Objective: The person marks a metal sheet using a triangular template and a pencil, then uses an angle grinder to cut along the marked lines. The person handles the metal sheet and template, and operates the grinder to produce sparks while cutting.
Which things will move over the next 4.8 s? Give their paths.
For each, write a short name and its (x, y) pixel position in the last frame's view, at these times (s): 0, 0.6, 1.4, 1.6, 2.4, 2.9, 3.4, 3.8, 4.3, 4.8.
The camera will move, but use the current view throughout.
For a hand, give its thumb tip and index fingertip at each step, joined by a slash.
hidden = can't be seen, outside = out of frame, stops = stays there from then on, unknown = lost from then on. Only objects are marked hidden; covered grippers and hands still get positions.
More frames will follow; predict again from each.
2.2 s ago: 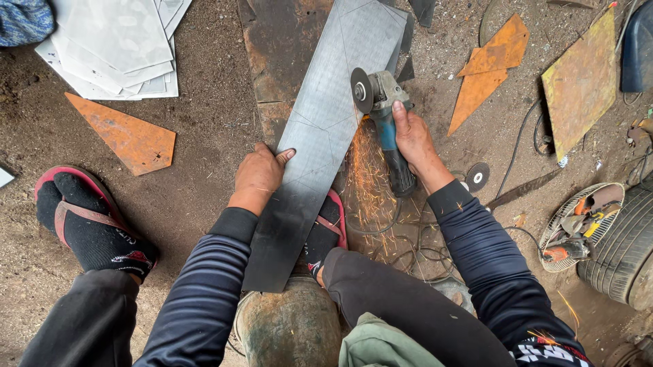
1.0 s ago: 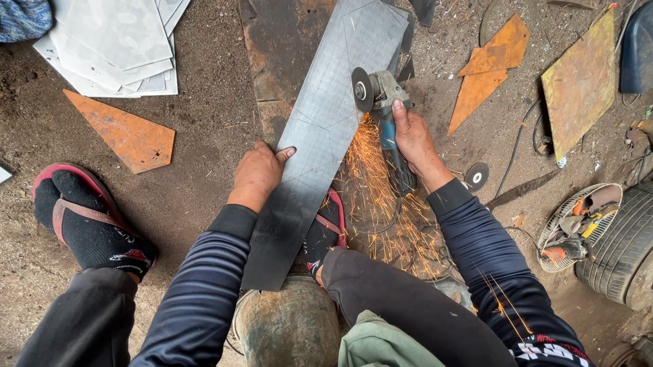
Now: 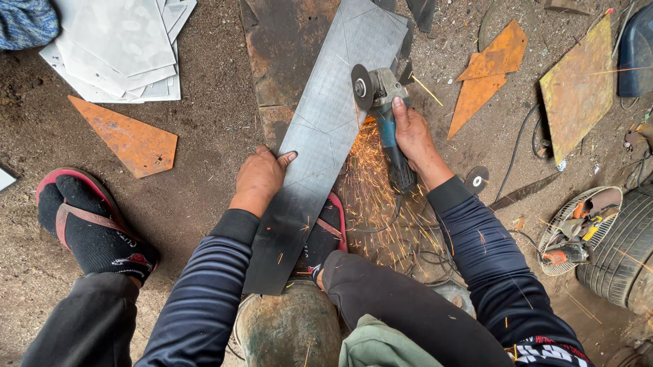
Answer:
angle grinder: (386, 120) (384, 114) (384, 111) (383, 110) (383, 103) (384, 105) (383, 100) (383, 97) (383, 95) (382, 88)
right hand: (397, 100)/(391, 125) (398, 94)/(389, 120) (397, 89)/(389, 117) (397, 88)/(388, 116) (397, 81)/(389, 109) (396, 81)/(390, 110) (397, 76)/(387, 106) (396, 75)/(388, 104) (396, 72)/(387, 102) (397, 64)/(388, 95)

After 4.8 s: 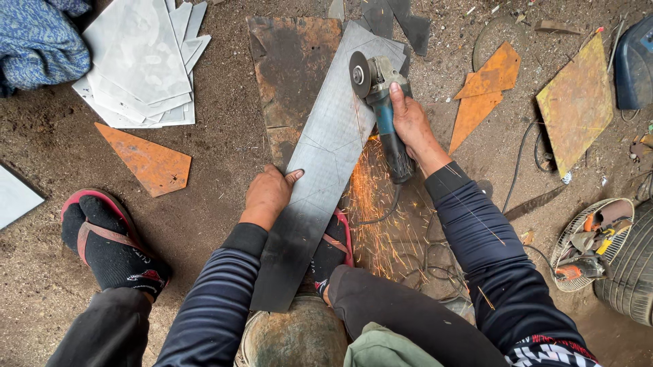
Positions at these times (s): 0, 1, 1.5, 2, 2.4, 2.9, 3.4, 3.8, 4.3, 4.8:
angle grinder: (383, 108) (381, 106) (381, 103) (380, 99) (379, 93) (379, 90) (379, 87) stops
right hand: (395, 86)/(389, 114) (391, 81)/(389, 109) (391, 79)/(388, 107) (390, 76)/(387, 102) (391, 68)/(387, 98) (390, 66)/(388, 96) (389, 62)/(384, 92) stops

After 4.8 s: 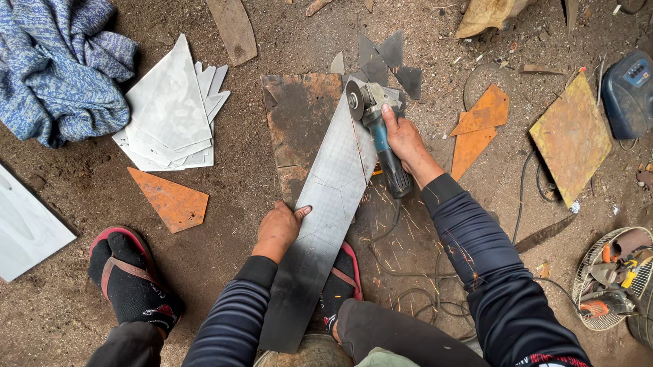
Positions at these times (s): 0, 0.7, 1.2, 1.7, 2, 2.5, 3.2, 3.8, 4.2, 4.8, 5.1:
angle grinder: (377, 128) (376, 127) (376, 127) (418, 181) (423, 223) (422, 224) (422, 238) (422, 236) (453, 222) (459, 224) (451, 223)
long marked metal sheet: (328, 206) (326, 209) (323, 214) (320, 211) (316, 208) (321, 196) (294, 180) (301, 191) (304, 154) (316, 172) (330, 168)
left hand: (309, 207)/(281, 210) (309, 207)/(281, 211) (310, 207)/(281, 210) (299, 213)/(275, 219) (283, 236)/(277, 242) (287, 200)/(268, 205) (285, 158)/(253, 121) (264, 183)/(257, 195) (253, 139)/(258, 146) (322, 196)/(325, 197) (321, 161)/(311, 159)
right hand: (386, 107)/(387, 132) (385, 105)/(383, 130) (382, 103)/(384, 130) (441, 162)/(416, 174) (441, 204)/(417, 217) (441, 208)/(416, 221) (436, 224)/(418, 239) (440, 220)/(416, 230) (483, 217)/(452, 210) (490, 221)/(457, 216) (480, 218)/(448, 215)

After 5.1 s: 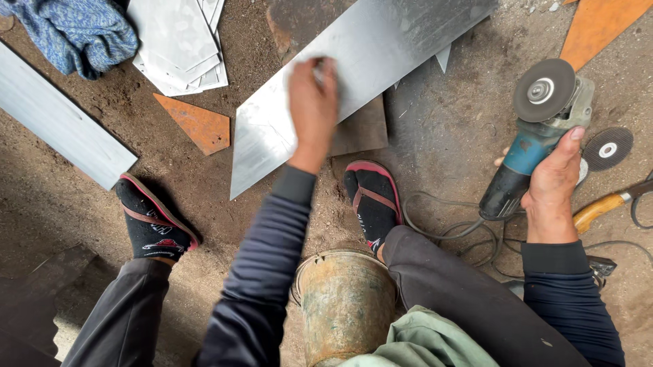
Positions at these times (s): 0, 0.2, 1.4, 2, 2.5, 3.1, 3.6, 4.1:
angle grinder: (533, 141) (529, 145) (448, 142) (451, 137) (452, 131) (451, 129) (449, 124) (449, 120)
long marked metal sheet: (347, 71) (357, 60) (368, 104) stops
left hand: (332, 63)/(323, 61) (303, 57)/(275, 65) (330, 102)/(300, 105) stops
right hand: (585, 133)/(533, 128) (575, 131)/(526, 129) (460, 127)/(464, 138) (460, 124)/(467, 140) (462, 117)/(469, 135) (460, 113)/(465, 131) (459, 107)/(460, 124) (459, 102)/(464, 120)

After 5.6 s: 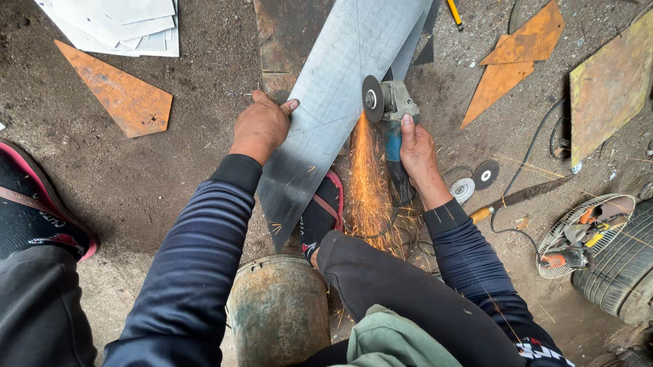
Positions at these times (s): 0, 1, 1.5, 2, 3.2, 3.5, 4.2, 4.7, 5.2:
angle grinder: (394, 133) (393, 131) (392, 130) (391, 133) (395, 124) (395, 124) (396, 122) (395, 119) (395, 117)
long marked metal sheet: (330, 106) (331, 101) (336, 100) stops
left hand: (294, 101)/(260, 103) (296, 101)/(259, 103) (288, 92)/(278, 34) (302, 64)/(329, 24) (314, 63)/(346, 27) (315, 66)/(347, 26) (316, 64)/(347, 26) (318, 61)/(346, 25) (311, 64)/(345, 24)
right hand: (407, 117)/(401, 135) (407, 115)/(402, 132) (406, 115)/(402, 134) (406, 118)/(400, 136) (410, 108)/(404, 128) (410, 106)/(402, 127) (409, 104)/(403, 126) (409, 101)/(403, 120) (409, 98)/(400, 122)

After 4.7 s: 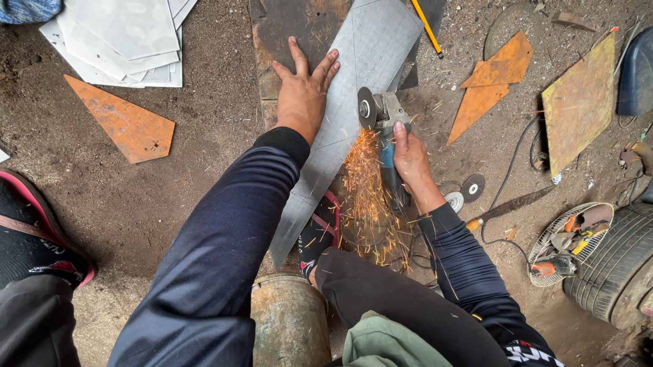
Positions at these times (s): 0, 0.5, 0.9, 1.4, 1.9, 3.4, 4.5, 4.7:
angle grinder: (387, 141) (387, 138) (387, 135) (386, 133) (386, 130) (385, 119) (386, 113) (386, 111)
right hand: (399, 124)/(394, 141) (399, 121)/(391, 142) (399, 118)/(391, 140) (399, 116)/(392, 136) (399, 112)/(390, 133) (398, 101)/(387, 121) (398, 94)/(390, 122) (398, 91)/(392, 119)

